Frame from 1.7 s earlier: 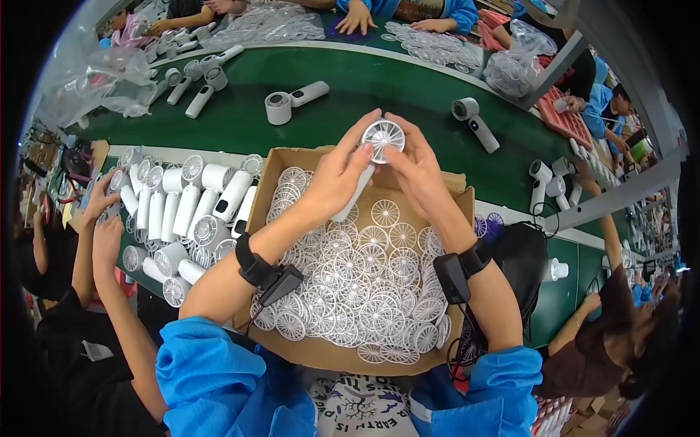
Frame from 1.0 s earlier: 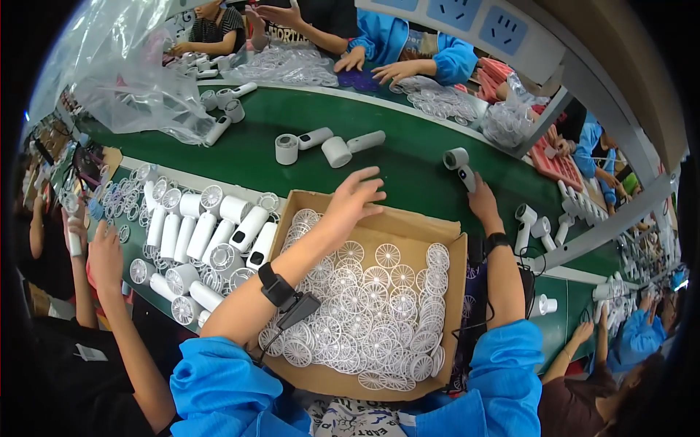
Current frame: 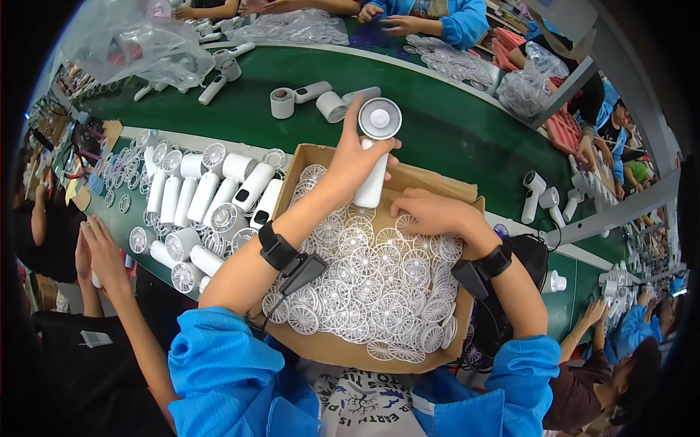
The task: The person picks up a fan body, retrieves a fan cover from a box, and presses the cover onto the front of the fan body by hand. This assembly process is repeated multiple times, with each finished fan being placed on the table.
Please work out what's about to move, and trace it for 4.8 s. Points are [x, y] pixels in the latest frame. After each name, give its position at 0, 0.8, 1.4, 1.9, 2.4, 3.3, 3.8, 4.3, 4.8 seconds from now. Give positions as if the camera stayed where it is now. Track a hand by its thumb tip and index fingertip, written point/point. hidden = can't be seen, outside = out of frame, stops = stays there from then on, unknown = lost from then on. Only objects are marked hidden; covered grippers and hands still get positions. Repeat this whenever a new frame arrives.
white handheld fan: [375, 149] [366, 128] [366, 127] [371, 141] [387, 148] [403, 153] [394, 156] [383, 125] [362, 108]
white handheld fan: [533, 196] [533, 196] [533, 196] [533, 196] [533, 196] [533, 196] [533, 196] [500, 171] [349, 108]
round white spoked fan cover: [408, 225] [411, 131] [403, 141] [409, 130] [402, 133] [406, 130] [384, 121] hidden hidden
left hand: [393, 146]/[370, 106] [395, 135]/[343, 75] [397, 136]/[344, 74] [391, 138]/[350, 93] [399, 159]/[376, 103] [398, 150]/[389, 105] [395, 133]/[376, 106] [375, 116]/[352, 105] [365, 124]/[368, 125]
right hand: [410, 233]/[397, 215] [414, 131]/[410, 119] [414, 136]/[400, 124] [400, 150]/[412, 115] [392, 153]/[399, 127] [405, 136]/[410, 110] [418, 128]/[411, 111] [488, 180]/[490, 185] [382, 225]/[380, 212]

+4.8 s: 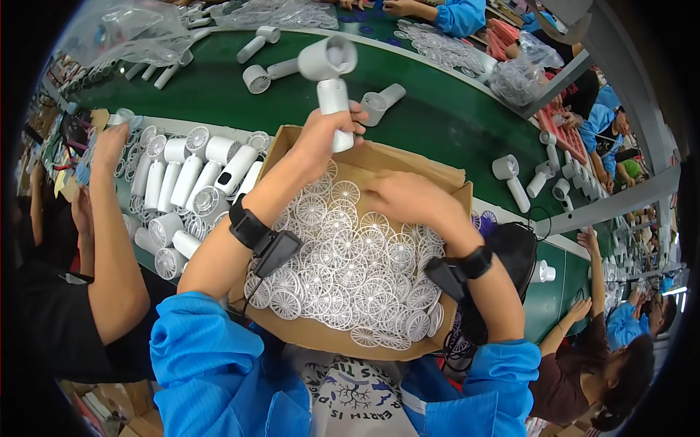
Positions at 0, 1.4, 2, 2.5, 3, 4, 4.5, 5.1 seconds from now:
white handheld fan: [331, 87] [353, 116] [376, 138] [377, 140] [377, 146] [336, 74] stops
white handheld fan: [511, 181] [511, 181] [511, 181] [511, 181] [511, 181] [431, 114] [332, 106] [361, 116]
left hand: [353, 107]/[356, 109] [384, 126]/[338, 65] [392, 146]/[377, 87] [392, 151]/[379, 92] [388, 139]/[387, 96] [396, 145]/[400, 141] [360, 100]/[329, 81] [379, 119]/[340, 73]
right hand: [368, 210]/[367, 198] [395, 136]/[402, 106] [389, 140]/[398, 113] [390, 142]/[397, 116] [398, 132]/[397, 102] [447, 139]/[446, 131] [329, 169]/[316, 161] [400, 134]/[395, 126]

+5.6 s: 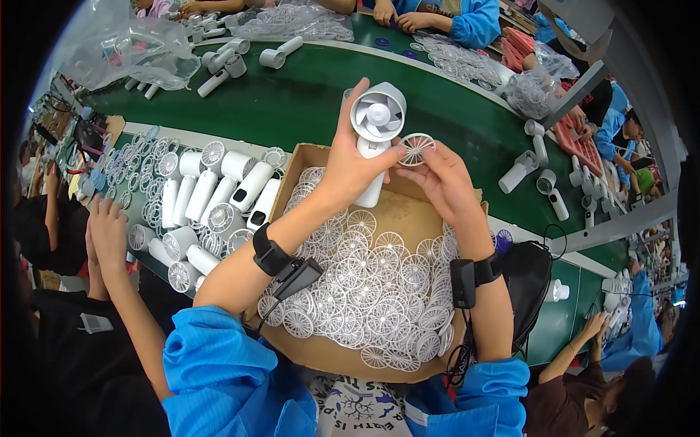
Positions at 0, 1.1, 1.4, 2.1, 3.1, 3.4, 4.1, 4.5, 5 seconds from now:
white handheld fan: [374, 142] [397, 161] [397, 162] [407, 169] [370, 87] stops
white handheld fan: [517, 172] [517, 172] [517, 172] [517, 172] [350, 123] [350, 135] [351, 127] [369, 136] [380, 139]
left hand: [404, 152]/[367, 84] [407, 168]/[394, 113] [408, 171]/[395, 117] [411, 151]/[404, 114] [384, 132]/[376, 117] [381, 140]/[336, 96] [368, 136]/[325, 90] [380, 143]/[340, 94] [397, 153]/[356, 86]
right hand: [422, 151]/[412, 139] [409, 162]/[415, 139] [407, 163]/[413, 140] [427, 142]/[423, 119] [379, 235]/[371, 218] [371, 235]/[367, 214] [400, 242]/[387, 221] [406, 153]/[408, 132] [418, 146]/[409, 137]

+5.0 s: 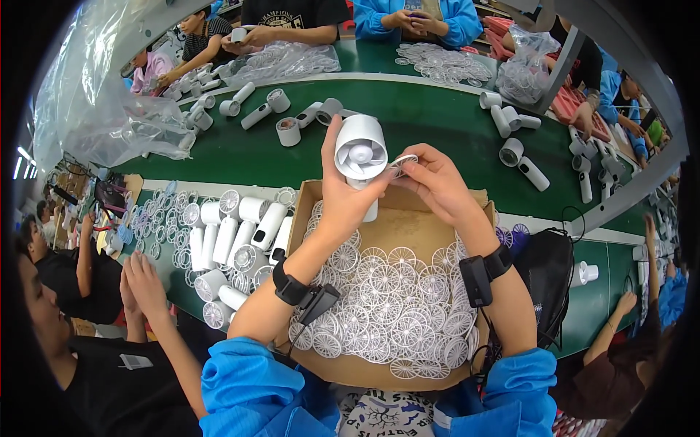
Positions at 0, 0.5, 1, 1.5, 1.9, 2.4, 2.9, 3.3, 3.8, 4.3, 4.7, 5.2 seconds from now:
white handheld fan: [362, 167] [352, 166] [374, 177] [373, 180] [386, 179] [359, 163] [317, 139] stops
white handheld fan: [523, 163] [523, 163] [523, 163] [523, 163] [523, 163] [523, 163] [470, 128] [312, 165] [335, 163] [350, 174] [343, 168] [372, 180]
round white spoked fan cover: [401, 164] [395, 158] [390, 158] [388, 158] [385, 164] [345, 131] hidden hidden hidden hidden hidden hidden
round white spoked fan cover: hidden hidden hidden hidden hidden hidden hidden hidden [417, 151] [403, 164] [399, 167] [392, 155]
left hand: [389, 174]/[339, 120] [378, 161]/[332, 118] [387, 181]/[367, 132] [389, 183]/[368, 133] [377, 173]/[371, 133] [375, 163]/[348, 134] [399, 170]/[398, 156] [363, 153]/[358, 146] [376, 160]/[325, 118] [387, 173]/[335, 121] [382, 164]/[337, 116] [394, 182]/[366, 134]
right hand: [408, 163]/[399, 156] [406, 174]/[393, 152] [390, 183]/[385, 161] [389, 181]/[384, 162] [391, 173]/[386, 142] [438, 136]/[435, 125] [479, 148]/[484, 142] [361, 251]/[357, 234] [415, 166]/[407, 156] [410, 164]/[405, 151] [416, 169]/[394, 153] [390, 179]/[392, 152]

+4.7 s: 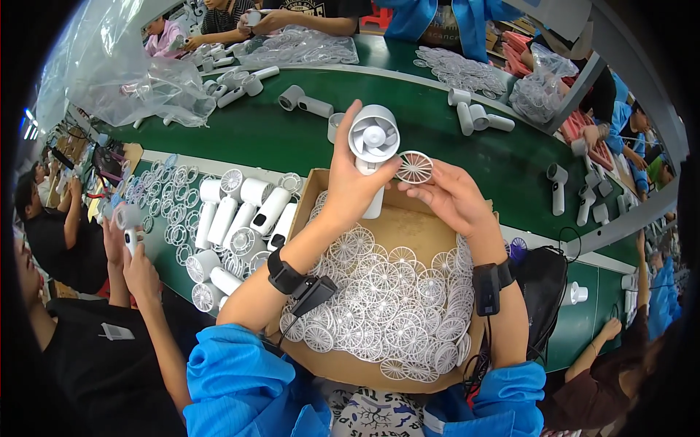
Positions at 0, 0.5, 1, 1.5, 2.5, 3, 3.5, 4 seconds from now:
white handheld fan: [371, 160] [390, 177] [394, 179] [396, 182] [398, 171] [388, 177] [374, 176] [362, 119]
white handheld fan: [558, 187] [558, 187] [558, 187] [558, 187] [558, 187] [558, 187] [558, 187] [516, 159]
round white spoked fan cover: [413, 167] [407, 154] [411, 156] [412, 157] [412, 158] [401, 156] [385, 143] hidden
left hand: [398, 162]/[357, 107] [405, 181]/[383, 130] [407, 182]/[384, 129] [407, 186]/[388, 134] [406, 183]/[384, 128] [386, 169]/[381, 126] [398, 168]/[385, 141] [418, 167]/[419, 153]
right hand: [430, 172]/[409, 153] [402, 177]/[408, 151] [405, 180]/[409, 152] [405, 180]/[409, 153] [404, 184]/[409, 167] [401, 171]/[409, 132] [438, 150]/[433, 140] [519, 165]/[520, 165]

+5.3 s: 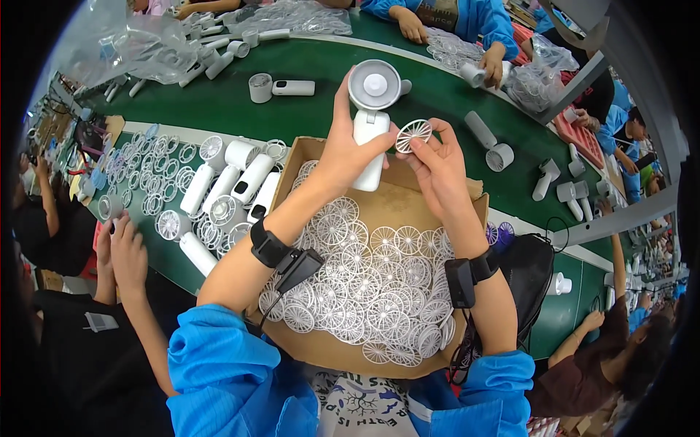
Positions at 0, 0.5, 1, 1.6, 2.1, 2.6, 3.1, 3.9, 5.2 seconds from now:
white handheld fan: [372, 120] [367, 124] [391, 146] [390, 153] [407, 156] [363, 99] [363, 99] hidden hidden
white handheld fan: [546, 178] [546, 178] [546, 178] [546, 178] [546, 178] [546, 178] [508, 166] [194, 170] [363, 121]
round white spoked fan cover: [413, 137] [404, 136] [413, 128] [408, 129] [429, 140] hidden hidden hidden hidden
left hand: [395, 138]/[356, 78] [392, 132]/[347, 74] [404, 154]/[392, 101] [407, 160]/[394, 106] [422, 154]/[421, 109] [405, 137]/[381, 105] [403, 138]/[410, 127] [400, 117]/[382, 95] [393, 133]/[344, 73]
right hand: [415, 139]/[423, 122] [401, 155]/[407, 130] [408, 152]/[416, 123] [411, 147]/[412, 123] [435, 133]/[434, 108] [526, 145]/[530, 137] [512, 160]/[510, 166] [362, 233]/[350, 202] [415, 134]/[416, 120]

